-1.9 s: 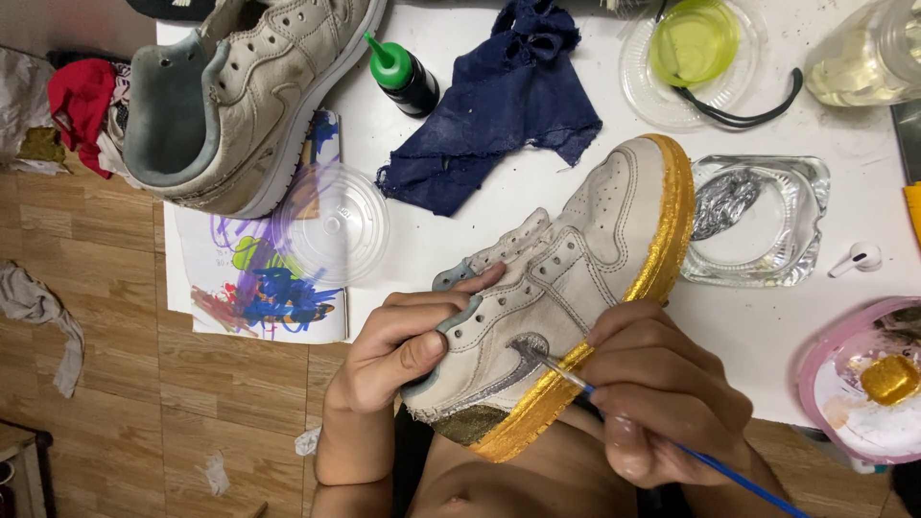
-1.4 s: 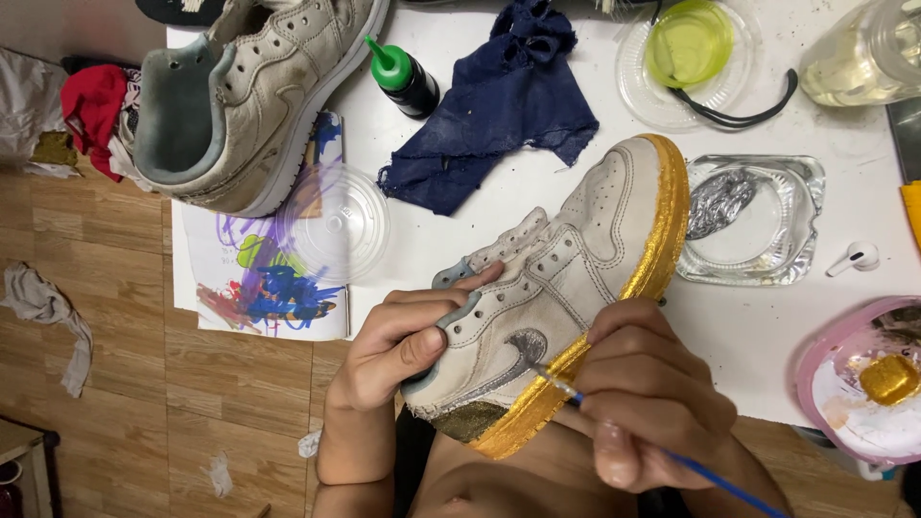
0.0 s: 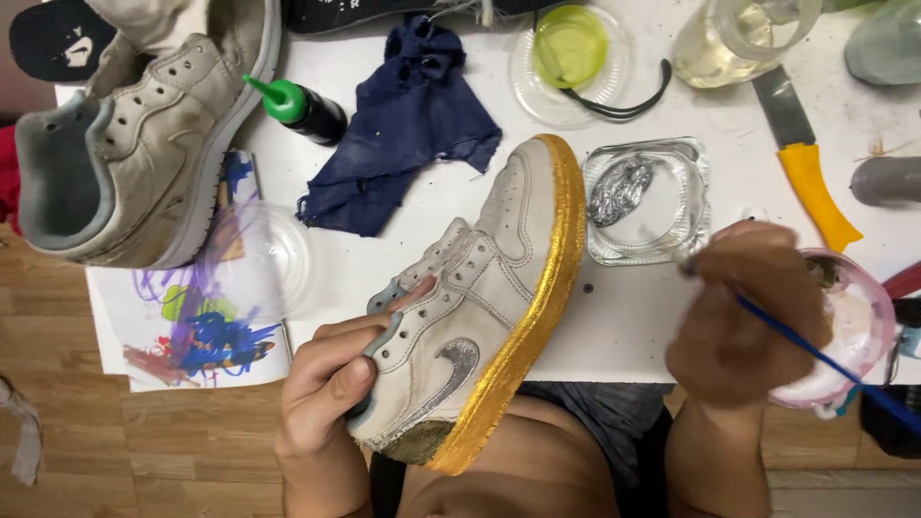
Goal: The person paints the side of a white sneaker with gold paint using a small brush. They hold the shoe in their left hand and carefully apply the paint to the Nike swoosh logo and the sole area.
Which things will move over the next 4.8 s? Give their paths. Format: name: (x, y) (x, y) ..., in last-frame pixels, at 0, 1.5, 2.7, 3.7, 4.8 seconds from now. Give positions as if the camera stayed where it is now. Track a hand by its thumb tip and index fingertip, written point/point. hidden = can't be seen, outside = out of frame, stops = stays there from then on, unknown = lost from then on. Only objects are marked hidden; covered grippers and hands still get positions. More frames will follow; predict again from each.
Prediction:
small blue paintbrush: (803, 342) (600, 411) (582, 420) (592, 417) (577, 424)
right hand: (717, 279)/(694, 269) (539, 393)/(530, 382) (533, 410)/(524, 388) (541, 400)/(538, 385) (525, 411)/(523, 395)

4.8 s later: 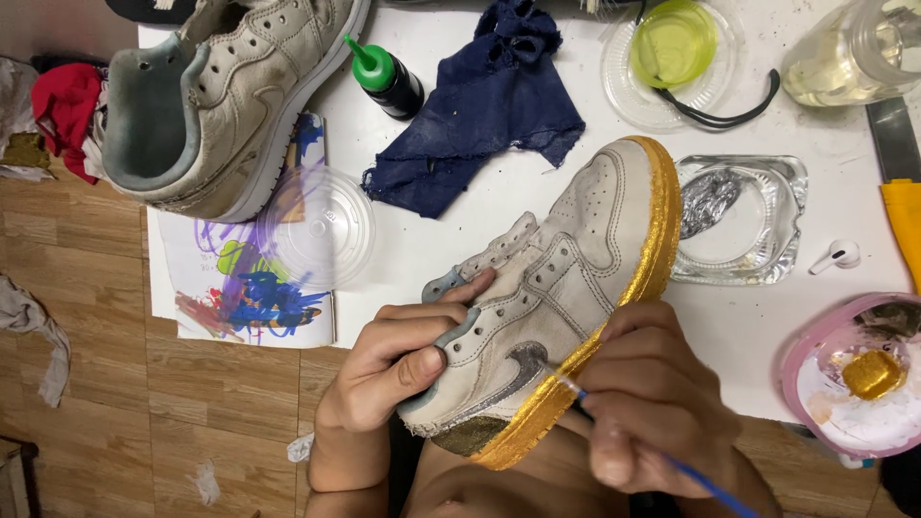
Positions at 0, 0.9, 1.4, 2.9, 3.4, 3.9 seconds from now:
small blue paintbrush: (655, 448) (635, 449) (662, 446) (659, 450) (872, 363) (806, 318)
right hand: (600, 425)/(593, 407) (597, 440)/(585, 417) (621, 431)/(607, 412) (596, 421)/(590, 403) (808, 285)/(792, 278) (736, 251)/(734, 244)

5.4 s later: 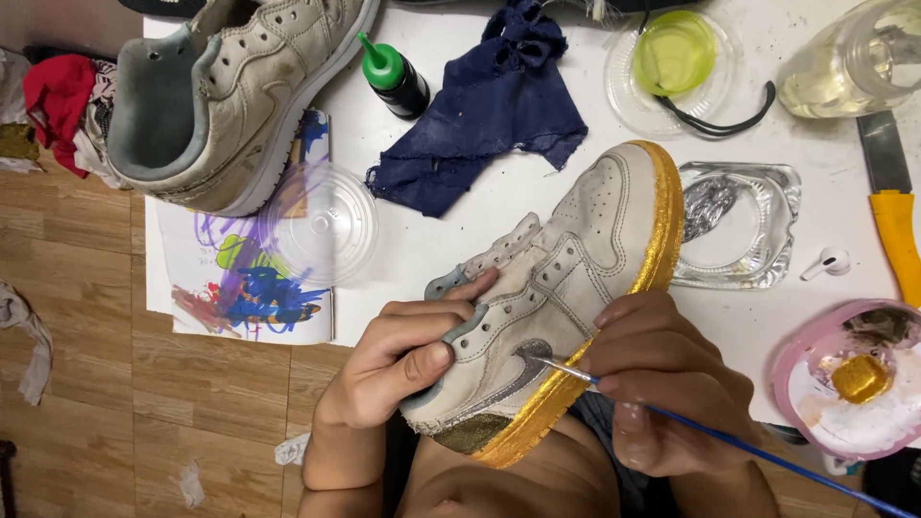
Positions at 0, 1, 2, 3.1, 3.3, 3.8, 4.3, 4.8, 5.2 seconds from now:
small blue paintbrush: (717, 435) (688, 437) (688, 440) (742, 446) (734, 450) (729, 458) (724, 453) (742, 448) (743, 456)
right hand: (627, 404)/(616, 387) (614, 402)/(610, 388) (616, 400)/(613, 388) (655, 411)/(638, 396) (637, 412)/(628, 400) (624, 415)/(613, 395) (623, 410)/(612, 391) (638, 410)/(627, 391) (639, 416)/(629, 400)

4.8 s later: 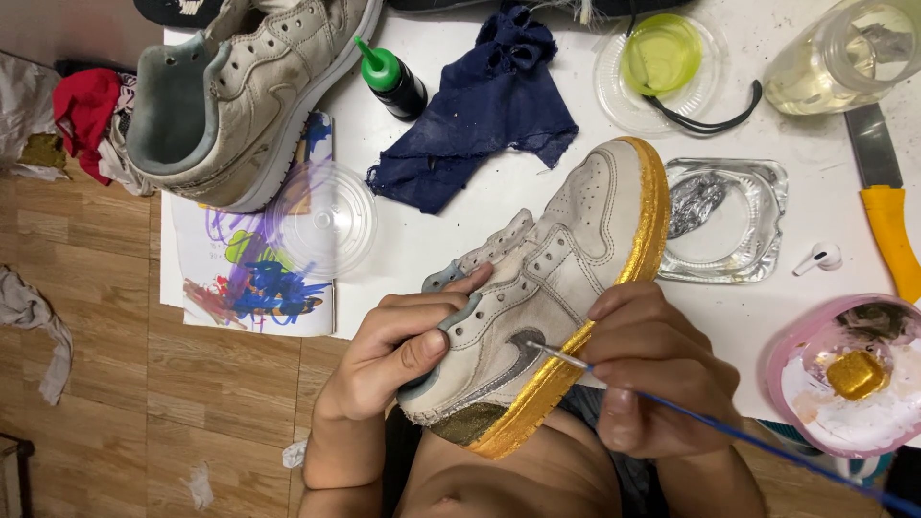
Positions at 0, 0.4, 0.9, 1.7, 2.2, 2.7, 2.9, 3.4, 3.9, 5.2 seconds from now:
white sneaker with gold sole: (538, 298) (542, 298) (541, 300) (541, 300) (540, 301) (540, 301) (541, 301) (541, 302) (541, 303) (511, 349)
small blue paintbrush: (712, 423) (715, 432) (728, 417) (741, 420) (733, 438) (722, 429) (736, 436) (727, 448) (751, 417) (859, 444)
left hand: (443, 339)/(430, 356) (447, 340)/(434, 357) (446, 340)/(437, 359) (446, 341)/(439, 358) (448, 340)/(438, 358) (448, 342)/(439, 360) (448, 341)/(431, 360) (449, 342)/(435, 359) (450, 341)/(450, 357) (434, 350)/(405, 387)
right hand: (614, 388)/(605, 372) (616, 394)/(608, 381) (633, 387)/(628, 375) (633, 392)/(623, 379) (610, 393)/(608, 382) (615, 390)/(603, 378) (615, 399)/(610, 393) (609, 403)/(596, 392) (650, 388)/(630, 378) (781, 360)/(785, 342)

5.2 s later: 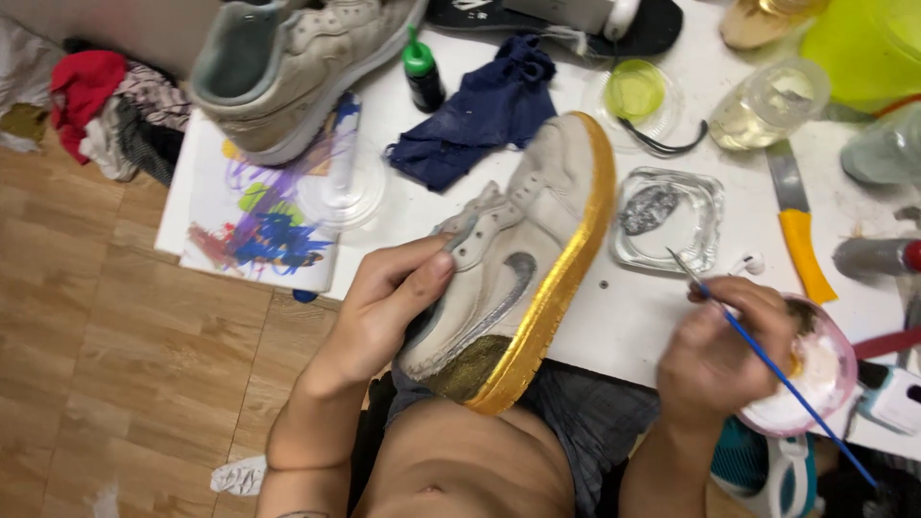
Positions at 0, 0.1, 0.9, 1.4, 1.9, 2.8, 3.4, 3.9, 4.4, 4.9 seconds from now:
white sneaker with gold sole: (511, 266) (517, 254) (568, 146) (592, 138) (576, 156) (546, 150) stops
small blue paintbrush: (770, 364) (740, 334) (715, 282) (839, 315) (688, 349) (651, 347) (645, 337) (649, 344) (653, 347) (661, 347)
left hand: (448, 257)/(415, 297) (437, 268)/(442, 306) (481, 234)/(518, 249) (528, 228)/(547, 237) (509, 265)/(501, 224) (495, 263)/(512, 239) (495, 274)/(511, 254) (498, 276)/(509, 274) (504, 277)/(513, 278) (507, 280)/(515, 276)
right hand: (715, 300)/(719, 292) (697, 278)/(696, 278) (674, 236)/(666, 241) (790, 282)/(802, 289) (653, 316)/(647, 317) (620, 321)/(620, 315) (621, 320)/(625, 310) (626, 327)/(628, 322) (626, 336)/(627, 326) (645, 330)/(637, 330)

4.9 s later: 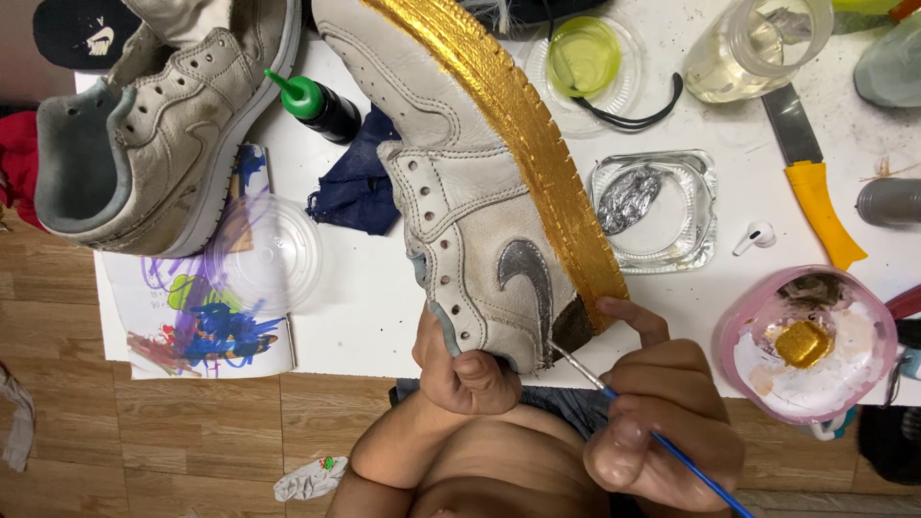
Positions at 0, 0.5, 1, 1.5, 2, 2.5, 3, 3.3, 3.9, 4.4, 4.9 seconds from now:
white sneaker with gold sole: (476, 187) (473, 186) (474, 185) (472, 182) (468, 182) (476, 176) (461, 308) (406, 509) (438, 394) (371, 430) (443, 449)
small blue paintbrush: (656, 435) (633, 435) (633, 443) (618, 433) (628, 458) (679, 470) outside outside outside outside (883, 362)
left hand: (465, 363)/(480, 333) (460, 360)/(478, 326) (456, 355)/(471, 308) (440, 351)/(435, 281) (431, 340)/(412, 272) (432, 335)/(414, 261) (341, 396)/(344, 409) outside (395, 458)/(387, 463) (257, 407)/(232, 445) (347, 475)/(300, 485)
right hand: (633, 418)/(625, 407) (600, 422)/(609, 401) (605, 431)/(607, 412) (592, 419)/(601, 406) (598, 429)/(597, 420) (641, 442)/(631, 422) outside outside outside outside/(707, 476) (899, 390)/(904, 294)

